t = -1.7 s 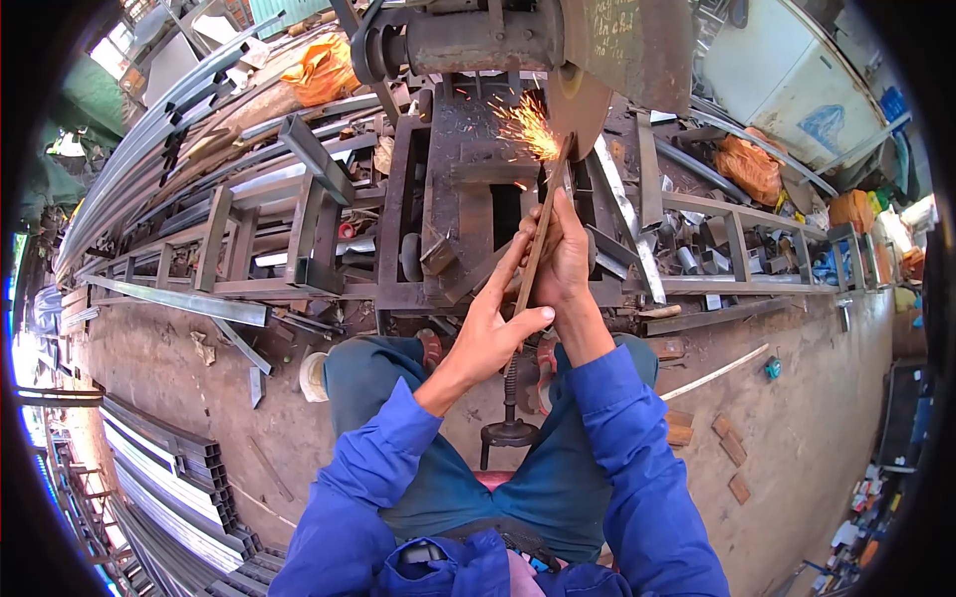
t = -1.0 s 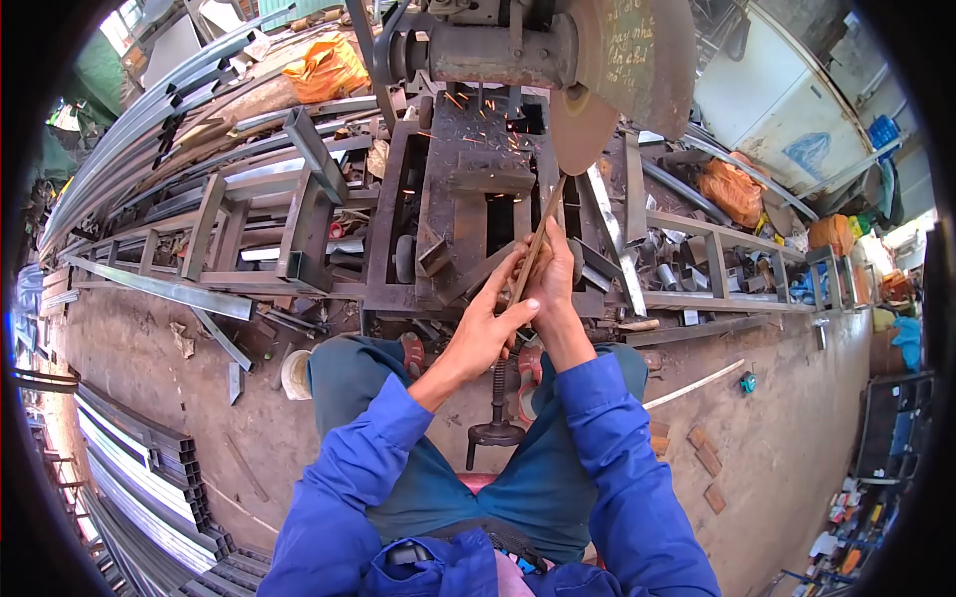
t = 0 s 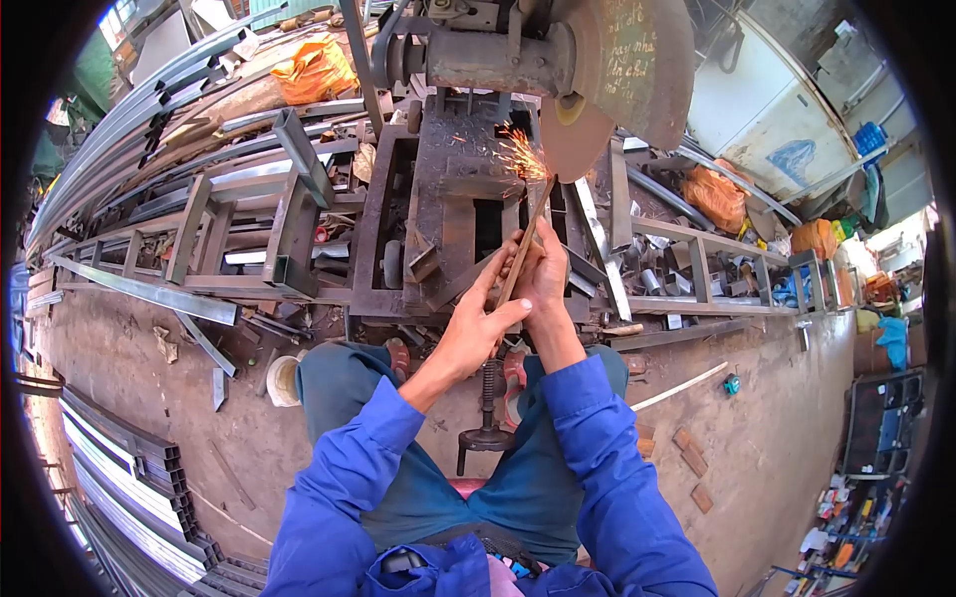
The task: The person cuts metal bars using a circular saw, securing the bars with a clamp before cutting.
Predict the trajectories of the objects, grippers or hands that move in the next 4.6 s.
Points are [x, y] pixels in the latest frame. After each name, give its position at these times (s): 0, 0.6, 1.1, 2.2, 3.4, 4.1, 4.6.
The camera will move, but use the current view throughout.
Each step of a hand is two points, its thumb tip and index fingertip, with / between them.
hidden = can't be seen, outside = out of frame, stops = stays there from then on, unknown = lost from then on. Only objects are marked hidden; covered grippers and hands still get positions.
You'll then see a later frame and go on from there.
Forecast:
rusty flat steel bar with holes: [524, 246] [507, 254] [528, 253] [683, 394] [622, 364] stops
rusty flat steel bar: hidden hidden hidden [646, 446] [646, 446] [674, 455] [645, 459]
left hand: [525, 306]/[505, 251] [498, 331]/[481, 261] [498, 338]/[511, 265] [536, 373]/[551, 336] [539, 363]/[538, 347] [538, 368]/[538, 349] [543, 378]/[544, 360]
right hand: [544, 218]/[521, 237] [547, 213]/[499, 206] [548, 216]/[526, 231] [721, 371]/[715, 373] [591, 356]/[615, 358] [611, 453]/[615, 452] [600, 464]/[610, 466]

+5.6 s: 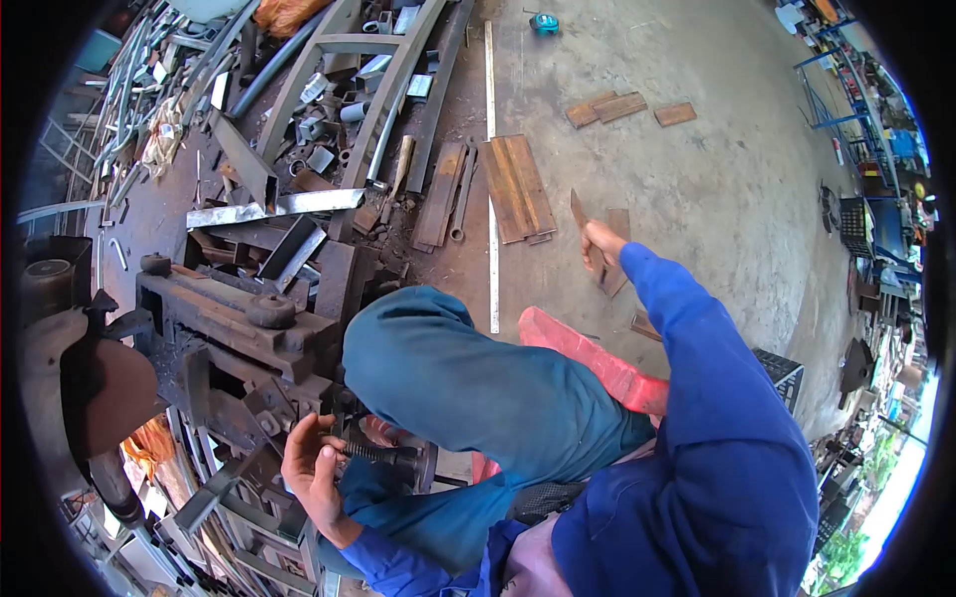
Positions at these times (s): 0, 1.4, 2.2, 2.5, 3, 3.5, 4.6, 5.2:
rusty flat steel bar: [587, 236] outside outside outside outside outside outside outside
left hand: [328, 441]/[311, 410] [299, 555]/[283, 523] [260, 514]/[237, 473] [279, 505]/[257, 483] [301, 530]/[232, 497] [293, 535]/[238, 491] [292, 522]/[229, 480] [289, 510]/[231, 492]
right hand: [584, 239]/[580, 235] [204, 503]/[215, 508] [191, 461]/[210, 453] [205, 454]/[219, 457] [182, 462]/[196, 455] [193, 471]/[190, 454] [191, 448]/[204, 437] [208, 403]/[208, 411]

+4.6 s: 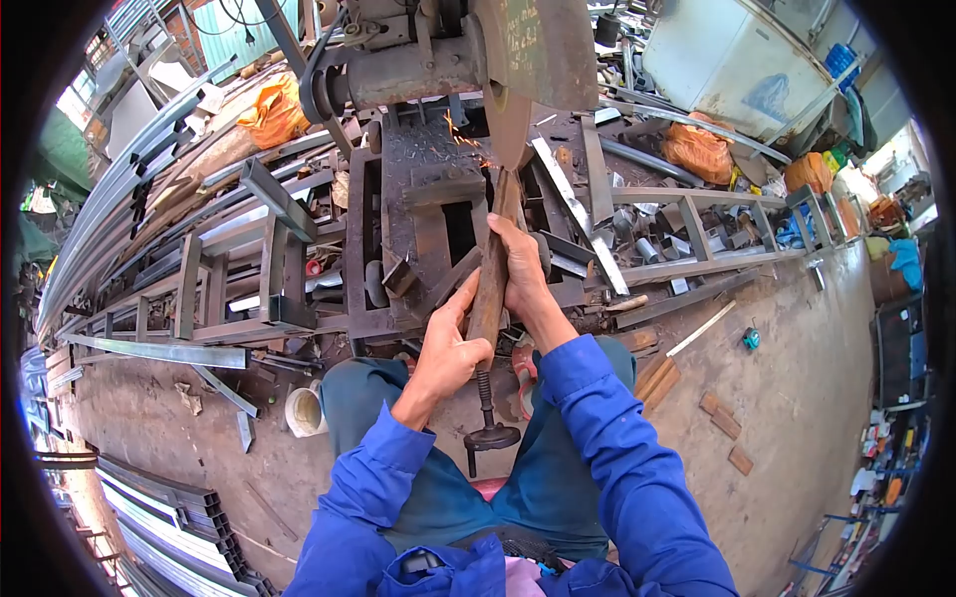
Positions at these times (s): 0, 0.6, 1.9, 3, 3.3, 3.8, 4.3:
rusty flat steel bar: [494, 269] [496, 276] [476, 243] [476, 257] [480, 256] [480, 246] [478, 248]
left hand: [487, 348]/[485, 268] [490, 340]/[452, 266] [477, 330]/[465, 263] [467, 322]/[479, 275] [475, 325]/[480, 273] [480, 335]/[470, 262] [470, 333]/[463, 260]
right hand: [491, 219]/[489, 229] [533, 235]/[511, 231] [468, 224]/[468, 229] [462, 231]/[473, 226] [466, 228]/[473, 227] [475, 223]/[471, 236] [478, 222]/[464, 237]

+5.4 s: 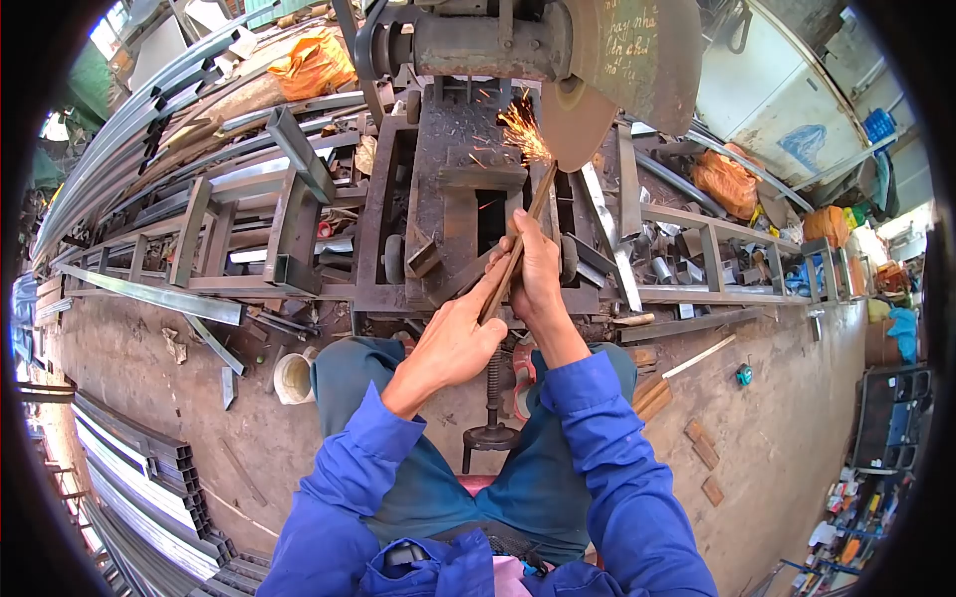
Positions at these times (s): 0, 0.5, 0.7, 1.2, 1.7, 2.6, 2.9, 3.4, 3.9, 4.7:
rusty flat steel bar with holes: [642, 357] [642, 357] [642, 357] [642, 357] [642, 357] [642, 357] [642, 357] [643, 355] [638, 359] [826, 452]
rusty flat steel bar: [518, 246] [508, 251] [497, 246] [536, 241] [549, 277] [651, 420] [658, 416] stops
left hand: [494, 328]/[500, 260] [488, 334]/[463, 270] [477, 339]/[446, 271] [501, 352]/[509, 281] [508, 363]/[527, 298] [556, 403]/[563, 373] [553, 392]/[560, 369] [543, 373]/[541, 352] [543, 370]/[546, 349] [598, 480]/[631, 422]
right hand: [521, 214]/[511, 231] [529, 216]/[510, 221] [523, 203]/[505, 200] [553, 196]/[533, 200] [576, 238]/[556, 241] [640, 428]/[640, 420] [638, 417]/[649, 413] [615, 349]/[640, 370] [618, 354]/[631, 372] [817, 418]/[789, 394]

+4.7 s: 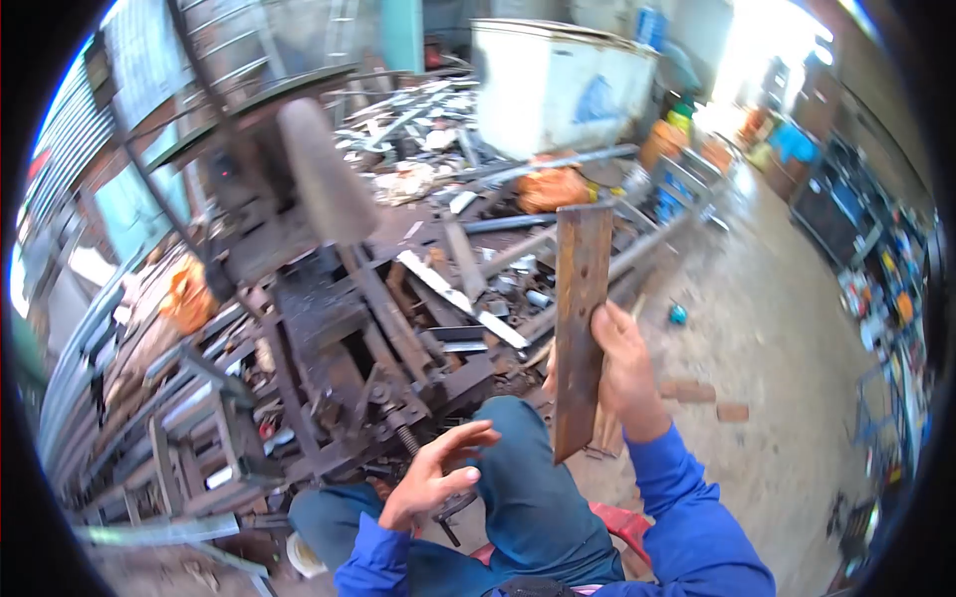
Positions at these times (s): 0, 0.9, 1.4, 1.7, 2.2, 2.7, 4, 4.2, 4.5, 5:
rusty flat steel bar with holes: [578, 328] [350, 341] [355, 361] [358, 378] [349, 375] [354, 369] [353, 364] [351, 362] stops
left hand: [476, 475]/[486, 425] [387, 403]/[353, 361] [390, 405]/[359, 368] [393, 416]/[377, 394] [387, 426]/[360, 385] [393, 422]/[360, 379] [387, 424]/[358, 375] [387, 425]/[358, 375] [389, 428]/[360, 373] [392, 427]/[364, 371]
right hand: [601, 308]/[566, 316] [350, 334]/[352, 334] [363, 341]/[367, 345] [365, 357]/[366, 370] [361, 328]/[333, 347] [362, 324]/[337, 346] [357, 325]/[351, 335] stops

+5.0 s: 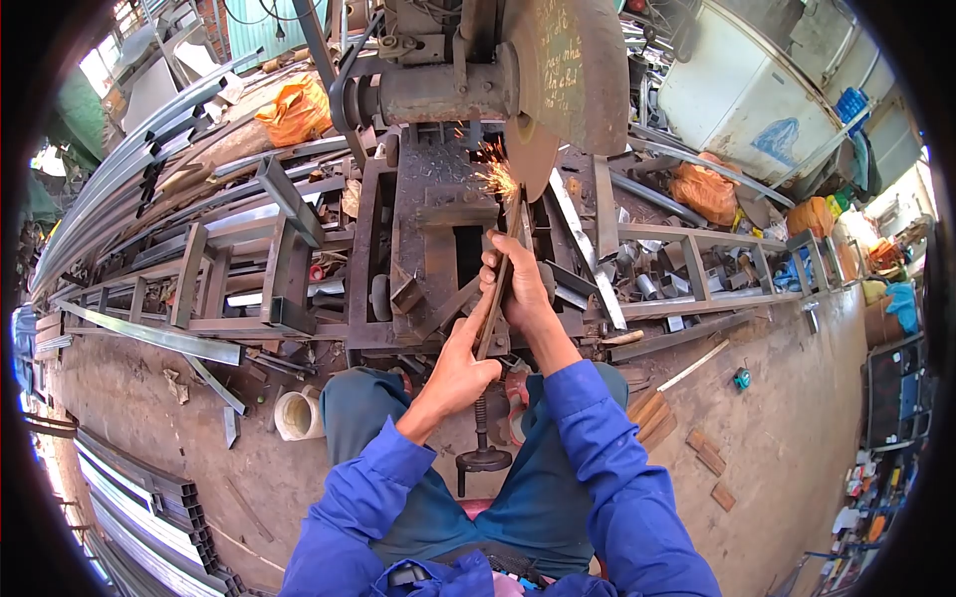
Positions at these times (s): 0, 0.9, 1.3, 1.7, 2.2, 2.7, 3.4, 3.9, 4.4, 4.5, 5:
rusty flat steel bar with holes: [500, 276] [501, 281] [500, 279] [484, 284] [475, 296] [453, 334] [483, 260] [509, 266] [495, 286] [494, 284] [467, 296]
left hand: [492, 371]/[490, 290] [491, 369]/[491, 299] [495, 364]/[489, 289] [490, 363]/[461, 299] [455, 357]/[453, 298] [413, 376]/[437, 368] [489, 327]/[474, 287] [519, 353]/[497, 269] [507, 341]/[490, 273] [505, 335]/[483, 276] [458, 346]/[453, 306]
right hand: [499, 237]/[489, 237] [497, 243]/[499, 254] [499, 242]/[492, 251] [503, 237]/[472, 253] [505, 237]/[458, 245] [510, 314]/[491, 274] [463, 271]/[484, 256] [510, 237]/[506, 254] [503, 241]/[498, 262] [502, 240]/[494, 263] [492, 238]/[455, 247]

